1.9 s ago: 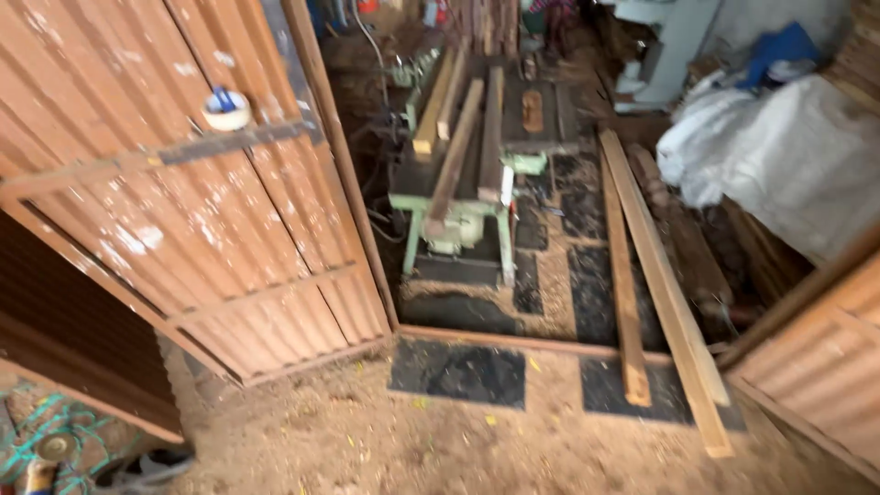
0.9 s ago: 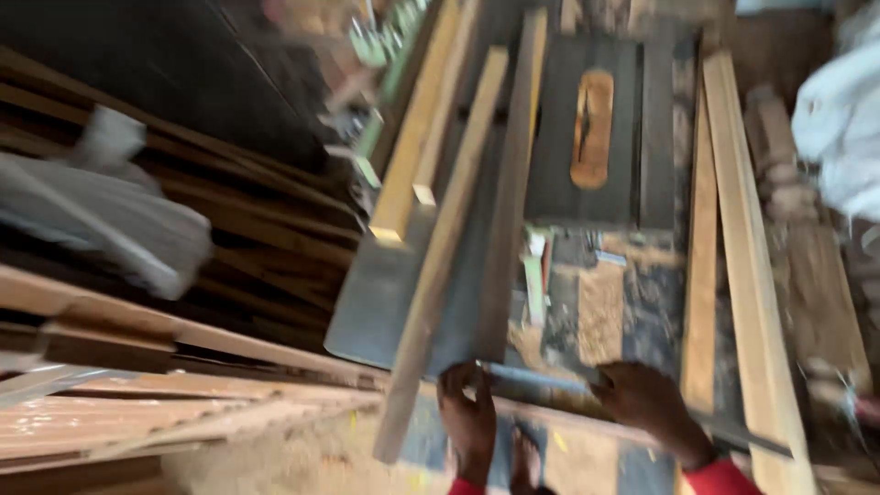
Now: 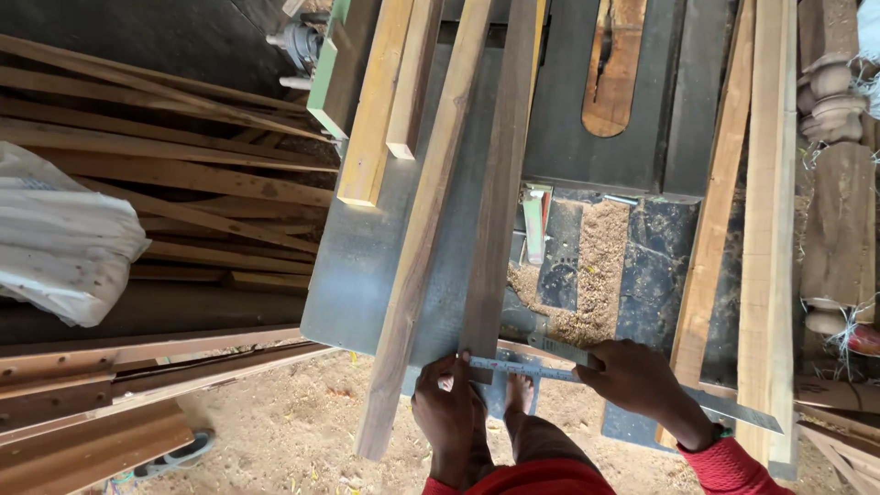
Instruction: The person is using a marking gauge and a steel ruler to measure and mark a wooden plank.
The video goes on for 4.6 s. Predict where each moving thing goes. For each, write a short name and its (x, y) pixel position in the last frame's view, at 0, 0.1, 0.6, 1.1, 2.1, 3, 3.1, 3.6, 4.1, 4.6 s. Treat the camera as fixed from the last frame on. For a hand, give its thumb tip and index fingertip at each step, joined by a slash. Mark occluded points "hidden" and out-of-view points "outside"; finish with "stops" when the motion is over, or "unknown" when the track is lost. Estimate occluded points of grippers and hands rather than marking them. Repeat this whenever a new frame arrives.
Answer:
steel ruler: (612, 386) (609, 387) (603, 378) (627, 378) (640, 386) (581, 448) (550, 475) outside outside hidden
small blue marking knife: (569, 352) (565, 351) (566, 346) (585, 345) (600, 347) (574, 410) (532, 434) outside outside hidden
left hand: (463, 355)/(456, 359) (459, 352)/(454, 356) (459, 353)/(458, 359) (478, 348)/(477, 352) (490, 341)/(488, 346) (461, 419)/(467, 422) (440, 455)/(450, 463) outside outside unknown
right hand: (578, 371)/(608, 380) (574, 372)/(603, 381) (573, 368)/(588, 371) (593, 365)/(612, 371) (608, 374)/(621, 382) (570, 437)/(587, 443) (533, 467)/(549, 469) outside outside unknown

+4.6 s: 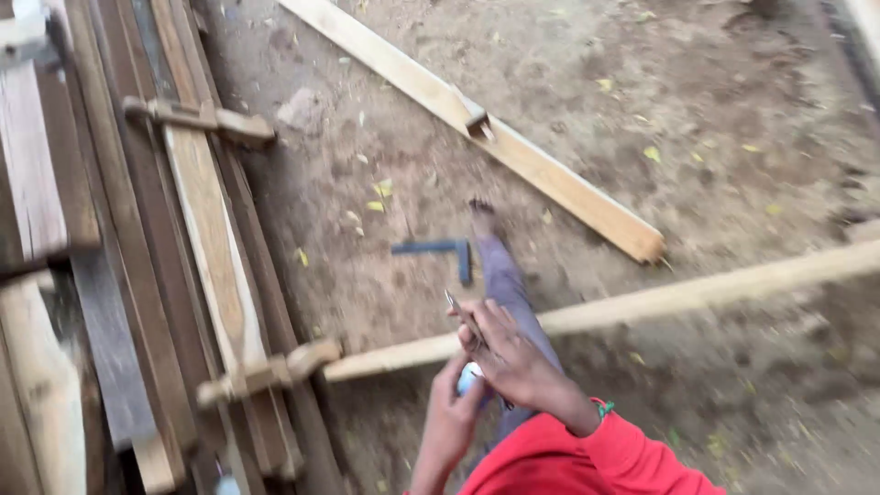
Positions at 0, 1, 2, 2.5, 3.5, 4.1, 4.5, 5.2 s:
steel ruler: (470, 377) (401, 75) (458, 82) (455, 80) (453, 83) (445, 77) (448, 71) (453, 71)
wooden marking gauge: (474, 120) (474, 120) (534, 95) (539, 107) (536, 104) (514, 109) (494, 101) (481, 53)
small blue marking knife: (469, 323) (399, 76) (459, 81) (457, 80) (453, 83) (452, 76) stops
left hand: (484, 377)/(482, 349) (405, 81)/(405, 74) (454, 81)/(449, 81) (452, 81)/(453, 84) (450, 81)/(447, 83) (446, 77)/(448, 79) (448, 70)/(449, 72) (451, 74)/(454, 79)
right hand: (460, 341)/(461, 316) (464, 63)/(479, 63) (512, 84)/(553, 91) (515, 98)/(557, 97) (510, 94)/(547, 105) (520, 99)/(513, 110) (487, 107)/(498, 105) (468, 74)/(480, 60)

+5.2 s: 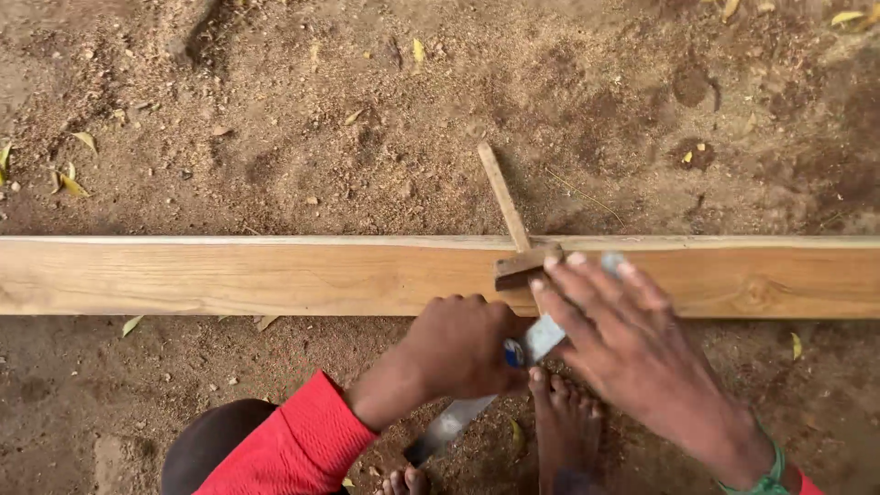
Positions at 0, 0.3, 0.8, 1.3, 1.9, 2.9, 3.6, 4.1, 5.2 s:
steel ruler: (512, 360) (560, 409) (637, 395) (636, 390) (633, 391) (632, 389) (632, 362) (639, 354) (638, 354)
wooden marking gauge: (527, 261) (532, 274) (521, 279) stops
small blue marking knife: (513, 353) (485, 269) (497, 303) (489, 308) (486, 306) (491, 309) stops
left hand: (522, 379)/(516, 360) (521, 297)/(501, 283) (512, 304)/(489, 297) (509, 310)/(484, 303) (506, 307)/(479, 304) (514, 318)/(477, 310) (516, 317)/(479, 312) stops
right hand: (555, 346)/(557, 300) (629, 475)/(634, 471) (711, 466)/(712, 453) (715, 461)/(714, 440) (711, 466)/(711, 438) (720, 464)/(729, 446) (717, 422)/(718, 398) (727, 402)/(726, 382) (724, 404)/(724, 388)

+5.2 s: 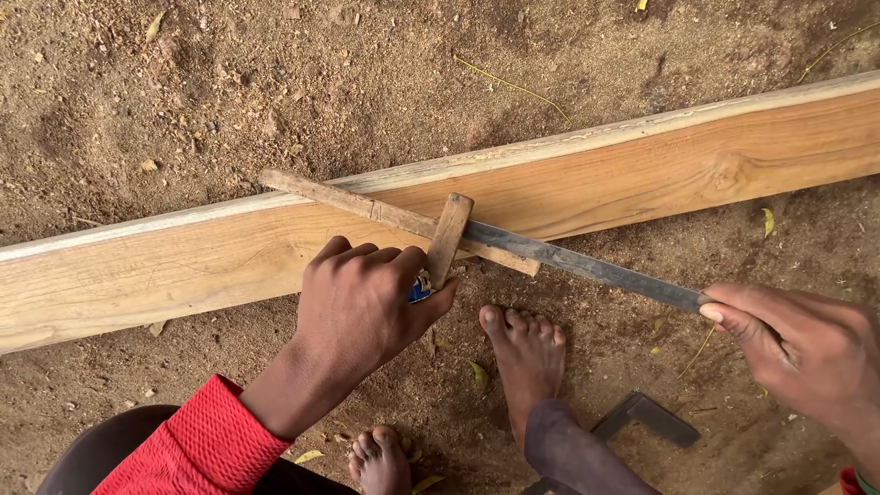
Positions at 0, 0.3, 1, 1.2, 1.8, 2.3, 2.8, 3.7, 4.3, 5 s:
steel ruler: (609, 274) (605, 270) (627, 277) (609, 245) (541, 202) (549, 187) (585, 287) (577, 293) stops
wooden marking gauge: (444, 237) (444, 237) (427, 291) (411, 243) (440, 258) (438, 238) (447, 236) (454, 223) (460, 213) (464, 214)
small blue marking knife: (419, 286) (423, 288) (416, 327) (420, 296) (433, 209) (424, 257) (411, 249) (410, 242) stops
left hand: (454, 290)/(405, 293) (454, 292)/(411, 288) (442, 303)/(389, 310) (456, 230)/(407, 260) (472, 206)/(433, 198) (452, 270)/(433, 213) (459, 265)/(436, 210) (464, 255)/(440, 208) (469, 257)/(445, 205) (471, 258)/(448, 205)
right hand: (714, 314)/(712, 294) (704, 310)/(707, 286) (690, 316)/(692, 294) (629, 332)/(647, 305) (528, 297)/(550, 276) (569, 286)/(578, 264) (648, 328)/(646, 301) (644, 334)/(640, 304) (630, 338)/(637, 308) (637, 338)/(643, 307)

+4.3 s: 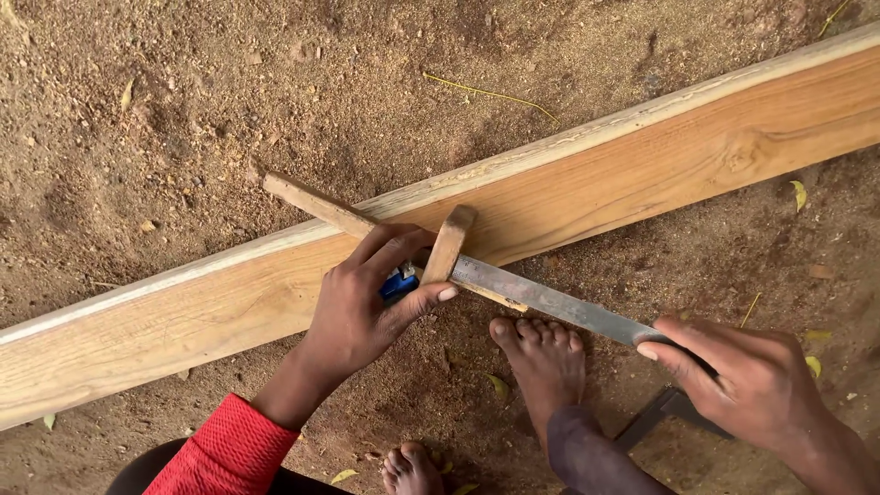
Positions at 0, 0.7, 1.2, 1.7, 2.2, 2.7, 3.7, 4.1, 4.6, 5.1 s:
steel ruler: (580, 312) (586, 313) (584, 314) (581, 312) (580, 309) (581, 309) (578, 312) (606, 302) (570, 170) (562, 264)
wooden marking gauge: (443, 252) (447, 252) (445, 250) (443, 250) (441, 249) (443, 248) (446, 248) (447, 253) (499, 325) (476, 307)
small blue marking knife: (397, 283) (401, 283) (398, 281) (398, 281) (394, 282) (396, 279) (397, 281) (383, 283) (439, 339) hidden
left hand: (453, 298)/(431, 242) (455, 299)/(434, 242) (453, 299)/(431, 244) (452, 298)/(431, 245) (450, 298)/(429, 245) (451, 294)/(431, 242) (456, 294)/(431, 246) (433, 291)/(420, 254) (479, 374)/(463, 333) (477, 348)/(465, 321)
right hand: (650, 356)/(656, 322) (658, 355)/(663, 320) (656, 362)/(664, 326) (658, 360)/(663, 327) (651, 357)/(658, 319) (650, 356)/(657, 318) (645, 360)/(653, 323) (672, 355)/(673, 332) (576, 329)/(569, 293) (630, 367)/(620, 324)

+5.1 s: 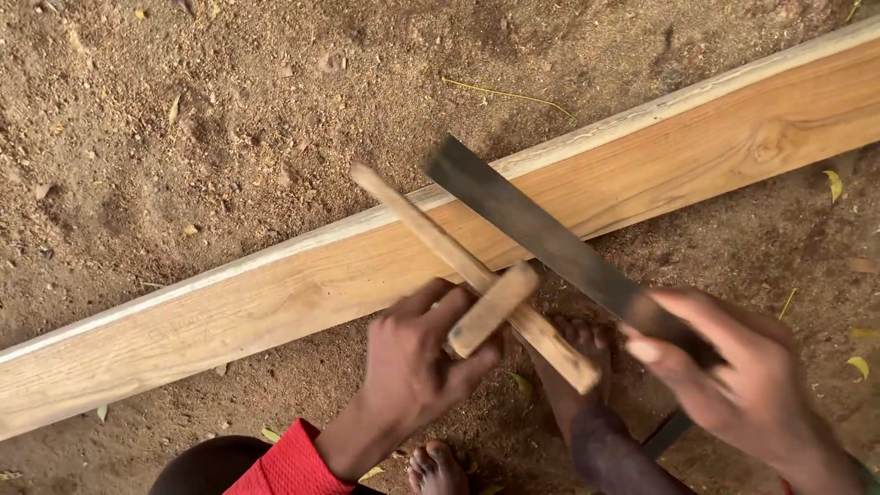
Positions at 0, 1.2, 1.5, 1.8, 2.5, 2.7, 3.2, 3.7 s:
steel ruler: (575, 258) (610, 319) (606, 318) (605, 319) (603, 318) (603, 318) (602, 316) (603, 307)
wooden marking gauge: (491, 302) (435, 270) (431, 270) (428, 274) stops
left hand: (493, 342)/(481, 316) (445, 293)/(419, 286) (445, 295)/(418, 290) (444, 296)/(414, 290) (443, 298)/(411, 291) stops
right hand: (647, 357)/(637, 315) (701, 373)/(695, 335) (699, 370)/(695, 329) (698, 370)/(694, 332) (693, 364)/(691, 328) (694, 363)/(693, 327) (695, 362)/(690, 325) (698, 356)/(693, 322)

